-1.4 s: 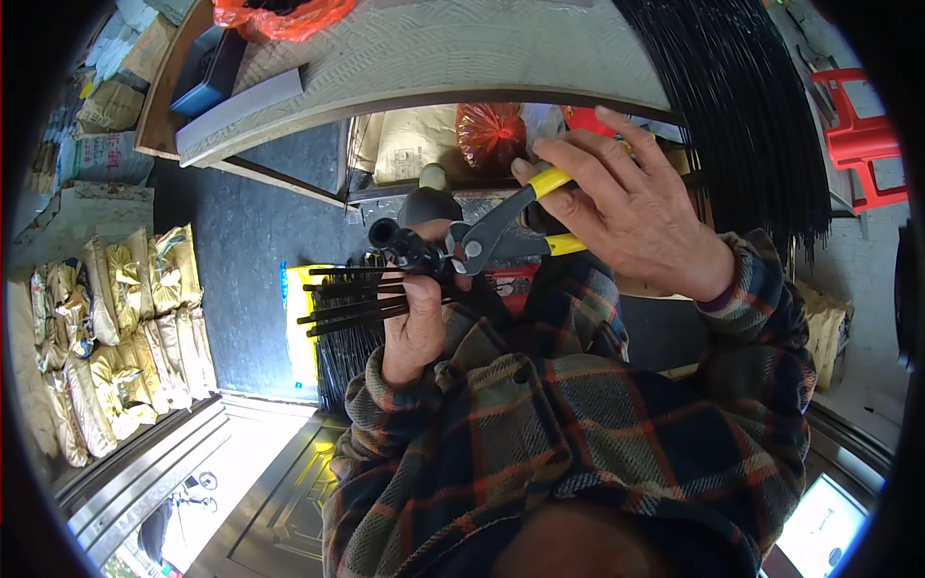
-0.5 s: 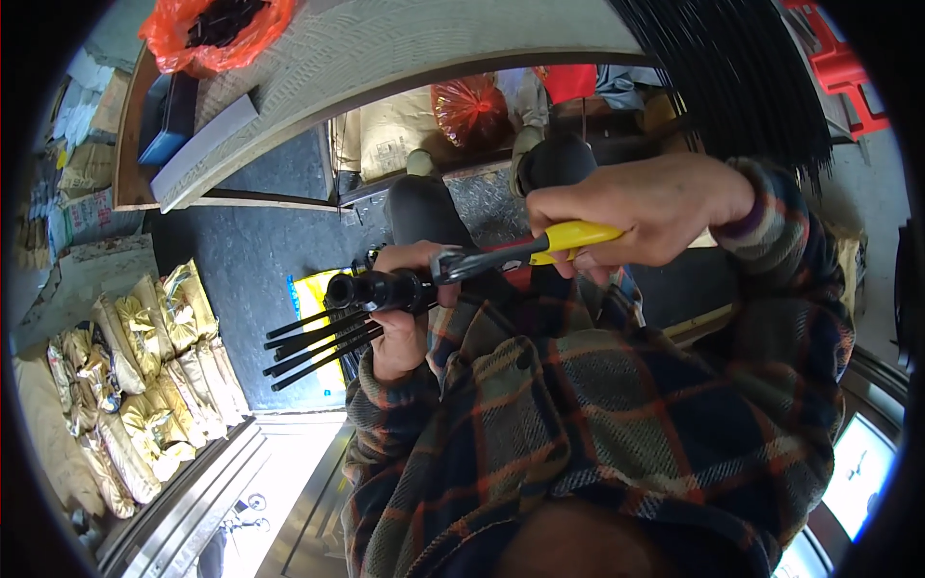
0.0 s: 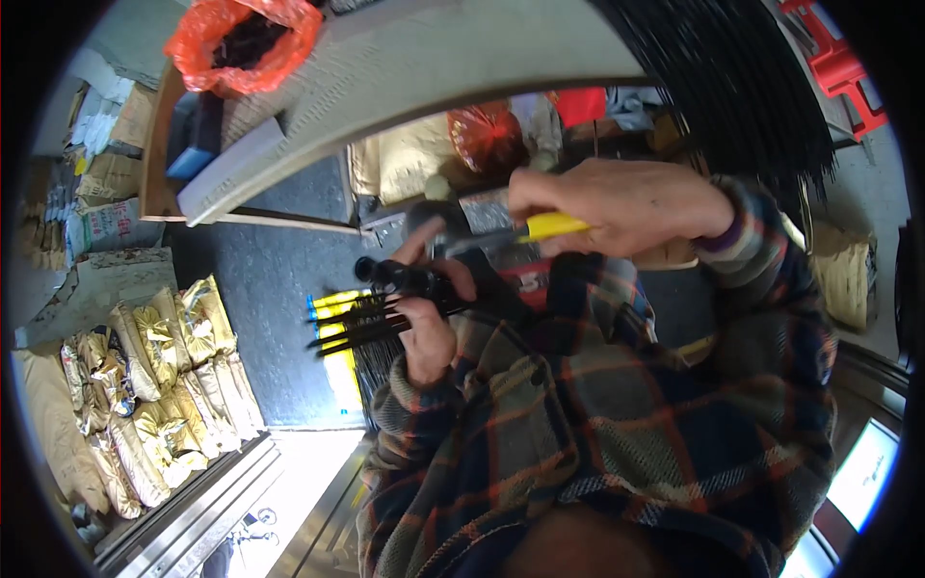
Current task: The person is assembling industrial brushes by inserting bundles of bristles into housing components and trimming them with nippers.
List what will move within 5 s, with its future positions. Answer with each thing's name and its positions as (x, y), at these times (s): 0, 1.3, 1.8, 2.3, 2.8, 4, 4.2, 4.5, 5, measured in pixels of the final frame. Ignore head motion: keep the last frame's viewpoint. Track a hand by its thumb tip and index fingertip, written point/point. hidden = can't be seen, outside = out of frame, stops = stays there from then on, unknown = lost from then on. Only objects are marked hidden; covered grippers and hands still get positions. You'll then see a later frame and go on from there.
yellow-handled nippers: (529, 231) (507, 31) stops
bundle of black rods: (380, 315) (504, 215) (521, 213) (618, 157) (665, 212) (535, 208) (530, 214) (500, 216) (451, 253)
single thin black rod: hidden hidden hidden (440, 216) (453, 308) (485, 236) hidden hidden hidden
left hand: (402, 305)/(424, 231) (500, 227)/(484, 189) (519, 225)/(511, 199) (459, 218)/(454, 190) (479, 341)/(461, 297) (492, 243)/(476, 193) (477, 244)/(479, 197) (484, 244)/(471, 183) (469, 267)/(437, 190)
right hand: (550, 253)/(530, 209) (479, 254)/(479, 250) (550, 186)/(472, 174) (603, 176)/(596, 180) (664, 275)/(623, 222) (492, 249)/(499, 204) (483, 243)/(496, 201) (481, 245)/(481, 190) (475, 273)/(483, 237)

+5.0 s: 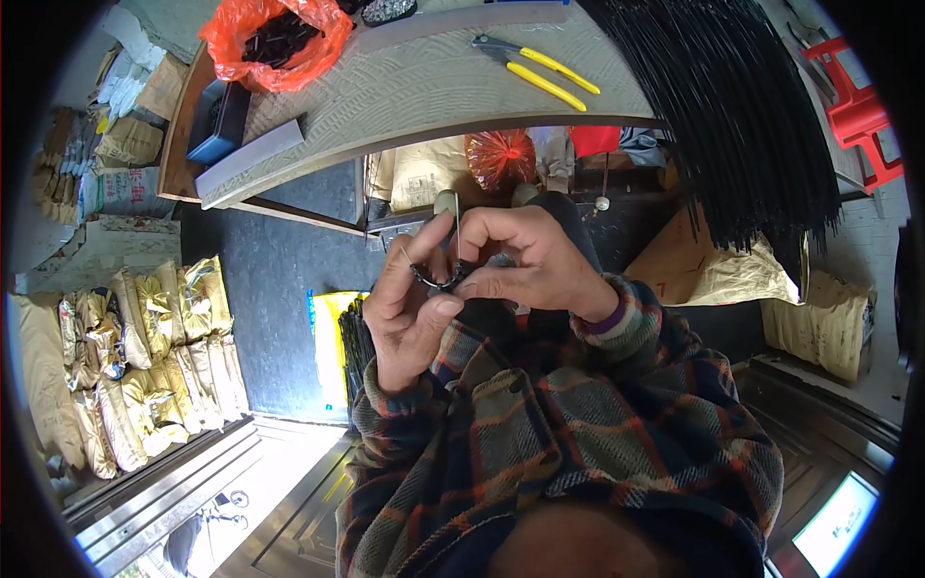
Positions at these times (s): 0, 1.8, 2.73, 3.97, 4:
bundle of black rods: (441, 277) (378, 248) (360, 262) (503, 181) (504, 182)
small black plastic ring: hidden hidden (275, 91) (304, 99) (304, 99)
left hand: (456, 292)/(435, 219) (394, 258)/(393, 229) (373, 269)/(380, 251) (527, 197)/(507, 154) (529, 194)/(508, 153)
right hand: (461, 298)/(473, 266) (225, 111)/(218, 115) (293, 88)/(290, 84) (548, 142)/(528, 127) (547, 146)/(528, 130)

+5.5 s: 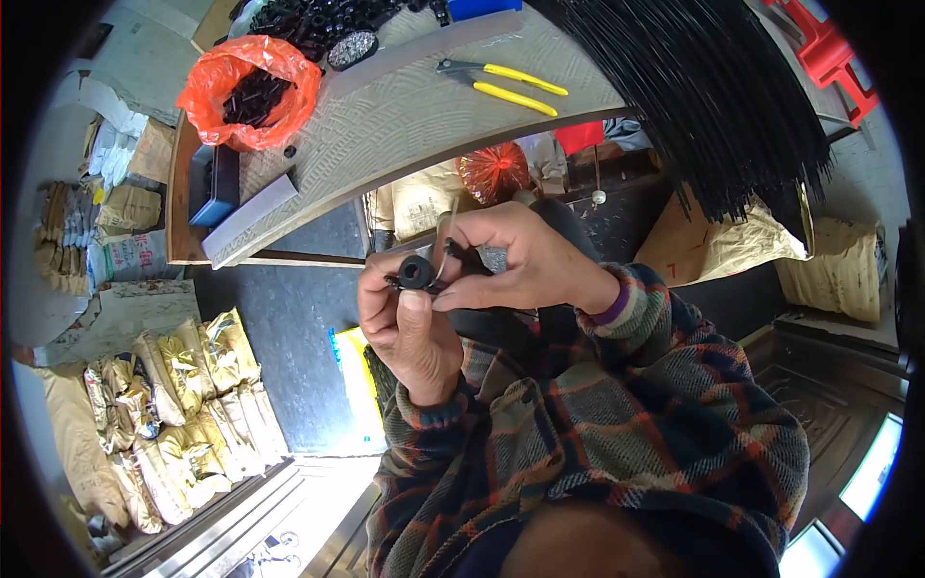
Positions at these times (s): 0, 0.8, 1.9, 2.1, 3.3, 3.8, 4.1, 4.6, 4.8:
yellow-handled nippers: (491, 81) (491, 81) (491, 81) (491, 81) (538, 86) (507, 254) (509, 276) (517, 273) (511, 282)
bundle of black rods: (441, 275) (437, 322) (426, 327) (427, 333) (425, 329) (439, 313) (435, 319) (444, 320) (443, 322)
black plastic housing cap: (416, 272) (415, 327) (399, 335) (402, 342) (408, 321) (416, 311) stops
left hand: (417, 294)/(408, 266) (410, 349)/(405, 315) (411, 346)/(381, 301) (422, 347)/(399, 314) (397, 349)/(443, 318) (395, 324)/(444, 286) (391, 328)/(435, 281) (406, 331)/(444, 277) (406, 330)/(443, 277)
right hand: (446, 311)/(454, 277) (453, 347)/(446, 311) (445, 315)/(434, 295) (444, 324)/(430, 308) (512, 123)/(510, 117) (510, 231)/(465, 214) (518, 263)/(500, 254) (511, 253)/(506, 257) (516, 259)/(511, 261)

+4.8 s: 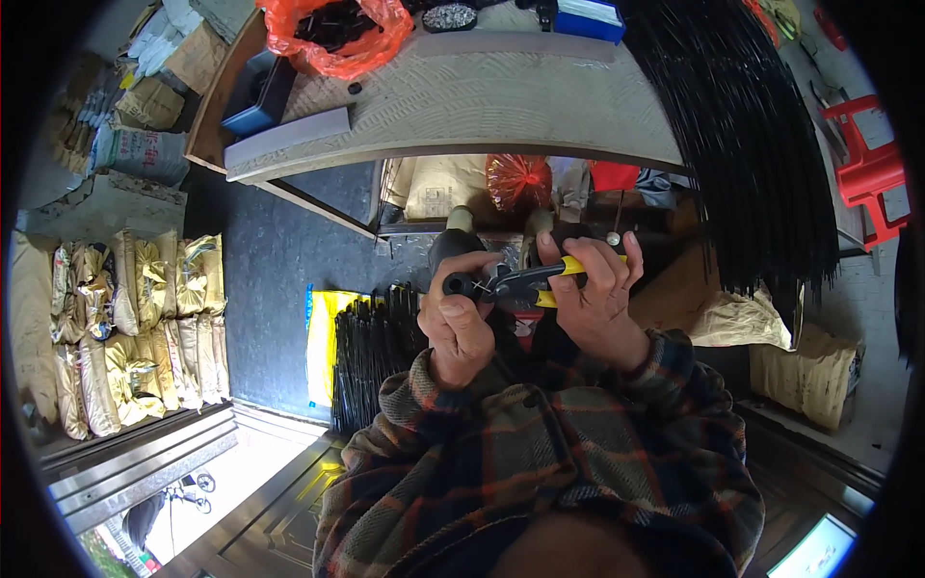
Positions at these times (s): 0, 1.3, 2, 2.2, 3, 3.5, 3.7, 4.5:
yellow-handled nippers: (551, 282) (577, 283) (576, 316) (544, 322) outside outside outside (570, 211)
bundle of black rods: (481, 299) (507, 318) (518, 283) (497, 277) (448, 273) (422, 258) (422, 270) (508, 313)
black plastic housing cap: (457, 286) (488, 310) (508, 265) (490, 258) (436, 265) (415, 249) (413, 261) (488, 287)
left hand: (452, 294)/(487, 256) (535, 347)/(516, 272) (490, 267)/(534, 268) (468, 251)/(525, 265) (413, 272)/(457, 250) (397, 250)/(447, 241) (388, 265)/(447, 240) (467, 291)/(510, 245)
right hand: (560, 262)/(560, 262) (610, 291)/(593, 264) (609, 352)/(600, 370) (582, 340)/(566, 379) (451, 22)/(461, 17) (456, 8)/(470, 4) outside (513, 254)/(525, 225)

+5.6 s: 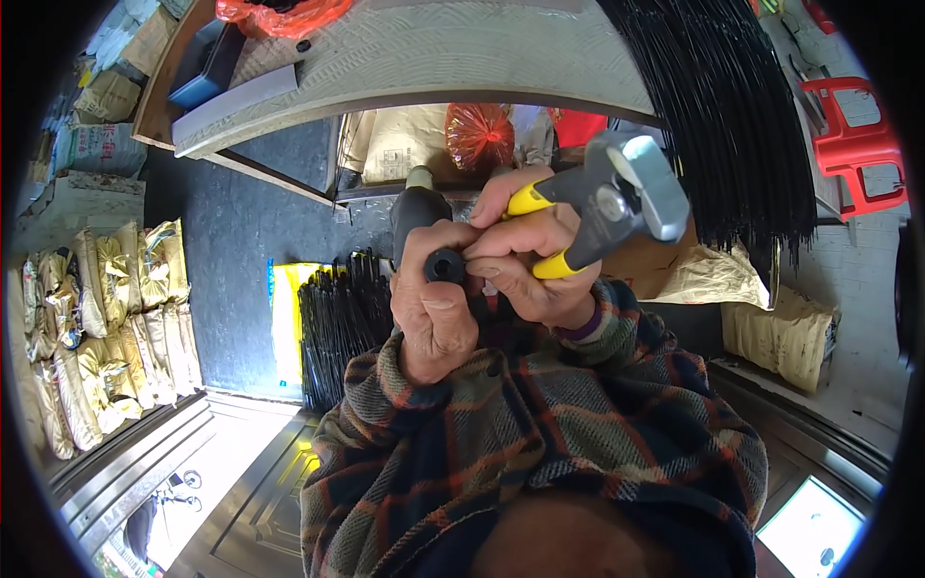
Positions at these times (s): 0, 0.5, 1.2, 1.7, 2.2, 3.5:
yellow-handled nippers: (561, 224) (513, 224) (510, 215) (510, 234) (545, 252) (524, 33)
bundle of black rods: (457, 279) (396, 263) (410, 257) (421, 261) (435, 271) (222, 302)
black plastic housing cap: (444, 266) (377, 251) (395, 250) (408, 253) (418, 262) (211, 291)
left hand: (439, 294)/(464, 232) (345, 268)/(418, 224) (367, 262)/(424, 217) (391, 263)/(438, 214) (397, 276)/(453, 238) (216, 304)/(209, 285)
right hand: (463, 263)/(477, 253) (520, 233)/(513, 208) (551, 204)/(523, 162) (554, 232)/(542, 212) (583, 287)/(568, 255) (573, 50)/(557, 27)

